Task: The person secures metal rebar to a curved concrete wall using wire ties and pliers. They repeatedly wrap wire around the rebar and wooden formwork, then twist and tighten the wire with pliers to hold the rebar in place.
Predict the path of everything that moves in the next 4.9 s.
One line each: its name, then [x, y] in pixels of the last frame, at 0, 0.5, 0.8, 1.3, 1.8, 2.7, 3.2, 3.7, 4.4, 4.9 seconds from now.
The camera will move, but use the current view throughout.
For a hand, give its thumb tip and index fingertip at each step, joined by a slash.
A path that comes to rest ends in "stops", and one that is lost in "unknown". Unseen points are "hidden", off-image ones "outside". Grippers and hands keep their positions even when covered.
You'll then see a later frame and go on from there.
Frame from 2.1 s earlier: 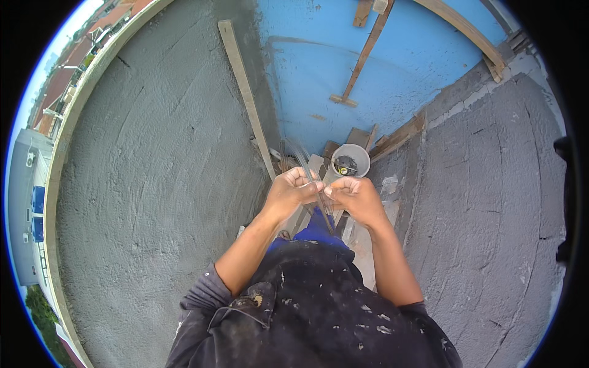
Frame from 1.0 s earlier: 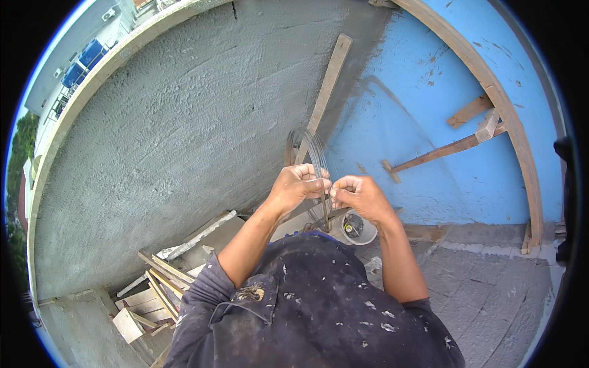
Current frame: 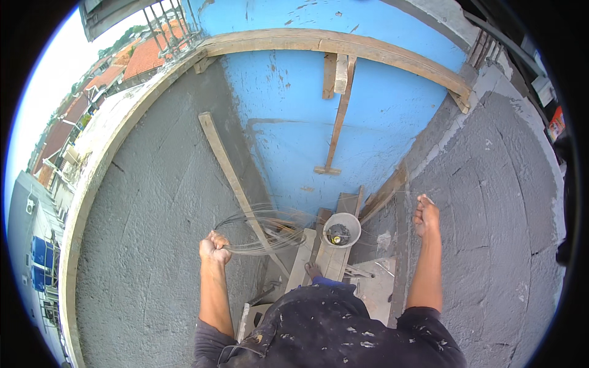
coil of dark wire: [260, 232] [281, 157] [345, 101] [338, 99] stops
long folded length of tie wire: [368, 225] hidden hidden hidden [312, 205] [230, 303] [192, 338] [191, 332] [196, 359] outside
left hand: [211, 231]/[209, 238] [268, 99]/[276, 99] [343, 73]/[351, 71] [364, 108]/[349, 106] [274, 229]/[274, 231] [231, 317]/[231, 313] [185, 348]/[184, 342] [189, 336]/[184, 332] outside outside
right hand: [424, 195]/[420, 199] [429, 241]/[423, 244] [406, 244]/[401, 249] [385, 216]/[381, 221] [346, 180]/[347, 185] [232, 293]/[234, 290] [196, 334]/[195, 330] [192, 333]/[195, 330] [215, 330]/[220, 327] [183, 243]/[180, 240]

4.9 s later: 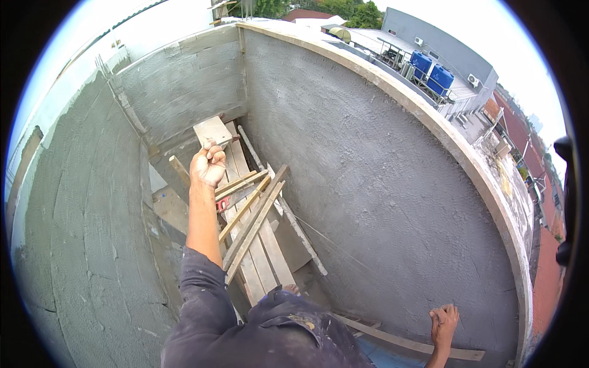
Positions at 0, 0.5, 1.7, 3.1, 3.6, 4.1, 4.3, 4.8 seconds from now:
long folded length of tie wire: [322, 237] [386, 233] [380, 299] [403, 265] [350, 257] [254, 268] [245, 252] [249, 217]
left hand: [209, 142]/[207, 140] [320, 165]/[323, 169] [269, 139]/[270, 137] [407, 252]/[411, 256] [287, 144]/[283, 142] [176, 152]/[170, 155] [148, 147]/[142, 151] [201, 120]/[198, 118]
right hand: [434, 313]/[437, 313] [449, 259]/[452, 251] [454, 337]/[455, 333] [399, 280]/[404, 275] [388, 328]/[378, 326] [337, 305]/[338, 334] [320, 301]/[318, 324] [291, 288]/[284, 293]

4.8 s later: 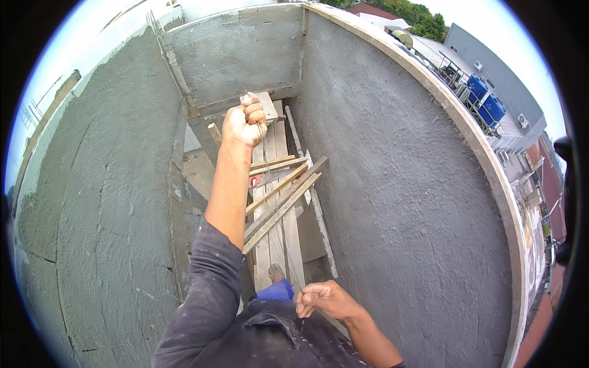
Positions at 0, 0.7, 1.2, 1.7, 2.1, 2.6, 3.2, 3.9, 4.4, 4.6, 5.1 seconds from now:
long folded length of tie wire: [281, 216] [255, 189] [262, 214] [238, 197] [229, 186] [221, 197] [221, 176] [375, 99] [440, 110] [430, 108] [407, 96]
metal pliers: hidden hidden hidden hidden hidden hidden [21, 193] hidden hidden [76, 138] [272, 76]
left hand: [250, 97]/[247, 94] [208, 151]/[207, 151] [231, 201]/[244, 207] [218, 198]/[216, 193] [188, 192]/[187, 191] [177, 199]/[175, 200] [183, 177]/[182, 183] unknown
right hand: [304, 297]/[295, 299] [271, 223]/[268, 232] [273, 222]/[274, 220] [255, 197]/[259, 206] [261, 190]/[268, 201] [267, 184]/[276, 197] [248, 186]/[255, 166] [372, 67]/[371, 72] [438, 63]/[444, 68] [428, 61]/[435, 68] [413, 55]/[419, 64]

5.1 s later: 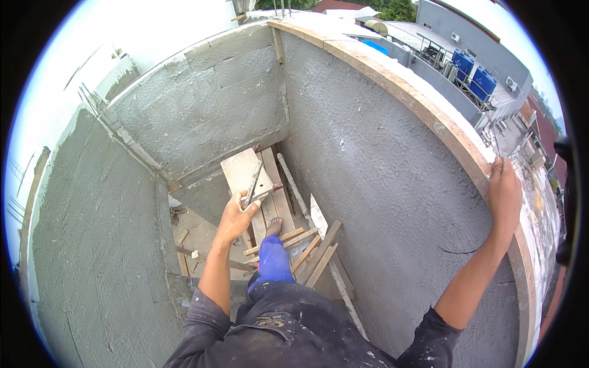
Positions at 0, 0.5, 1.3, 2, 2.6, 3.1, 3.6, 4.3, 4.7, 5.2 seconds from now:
long folded length of tie wire: [479, 247] [485, 261] [471, 272] [470, 255] [468, 242] [478, 256] [446, 91] [433, 100] [418, 120] [399, 122]
metal pliers: [254, 189] [316, 27] stops
short bent wire tie: hidden [332, 37] [332, 37] [348, 43] [331, 40] [327, 40] [339, 43] [345, 48] [345, 42] [324, 32]
left hand: [256, 203]/[249, 193] [308, 36]/[310, 26] [343, 48]/[343, 48] [348, 49]/[344, 49] [330, 56]/[326, 57] [331, 55]/[329, 55] [347, 47]/[345, 47] [354, 51]/[351, 53] [351, 50]/[348, 51] [329, 35]/[332, 36]
right hand: [499, 159]/[500, 168] [520, 189]/[515, 207] [529, 219]/[520, 234] [523, 204]/[513, 218] [519, 194]/[510, 210] [524, 201]/[516, 217] [443, 80]/[448, 97] [433, 85]/[439, 102] [433, 86]/[437, 101] [427, 79]/[432, 96]

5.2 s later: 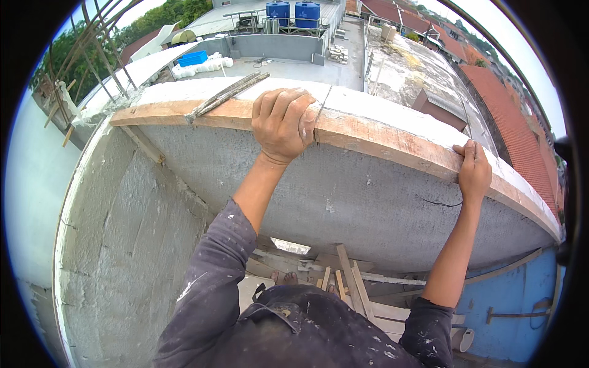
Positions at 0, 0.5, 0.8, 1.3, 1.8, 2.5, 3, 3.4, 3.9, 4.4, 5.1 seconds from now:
long folded length of tie wire: [460, 201] [460, 200] [433, 112] [326, 96] [355, 168] [374, 230] [382, 170] [319, 101] [324, 99] [393, 106] [420, 130]
short bent wire tie: [319, 112] [317, 117] [326, 116] [335, 118] [349, 120] [350, 115] [344, 121] [318, 127] [318, 127] [321, 120] [315, 116]
left hand: [312, 107]/[306, 103] [318, 133]/[327, 135] [326, 141]/[331, 144] [327, 138]/[335, 140] [331, 144]/[340, 146] [331, 141]/[335, 138] [328, 132]/[332, 133] [288, 127]/[285, 127] [282, 95]/[276, 94] [322, 113]/[307, 107] [316, 101]/[307, 100]
right hand: [470, 139]/[464, 146] [470, 139]/[465, 144] [434, 121]/[433, 118] [345, 106]/[332, 101] [355, 176]/[358, 174] [354, 172]/[356, 166] [377, 172]/[375, 164] [326, 107]/[326, 98] [319, 107]/[331, 99] [372, 96]/[376, 97] [407, 119]/[404, 118]

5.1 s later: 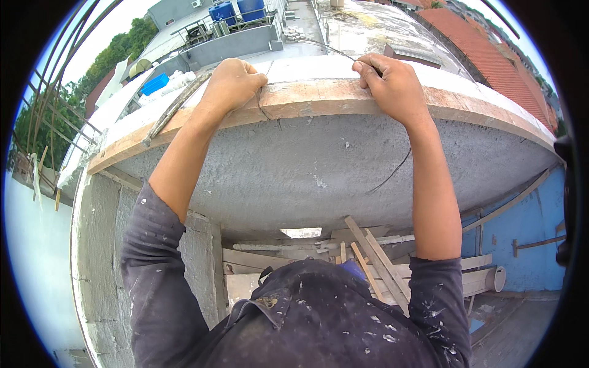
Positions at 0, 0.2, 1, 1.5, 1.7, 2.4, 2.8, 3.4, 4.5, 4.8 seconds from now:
long folded length of tie wire: [377, 74] [371, 72] [369, 68] [366, 69] [366, 69] [366, 64] [371, 64] [418, 125] [381, 70] [325, 154]
short bent wire tie: [261, 97] [262, 99] [252, 64] [274, 47] [269, 42] [118, 143] [130, 239] [92, 277] hidden hidden
left hand: [262, 82]/[255, 84] [265, 82]/[259, 88] [247, 47]/[254, 56] [272, 30]/[280, 32] [255, 16]/[256, 11] [134, 21]/[149, 33] [118, 224]/[129, 230] [101, 281]/[101, 275] [94, 286]/[99, 297] [169, 222]/[176, 215]
right hand: [359, 67]/[358, 68] [359, 65]/[358, 65] [361, 67]/[361, 70] [360, 68]/[360, 69] [360, 67]/[361, 71] [366, 65]/[367, 68] [370, 63]/[372, 62] [383, 62]/[383, 64] [375, 72]/[376, 72] [330, 152]/[332, 148]

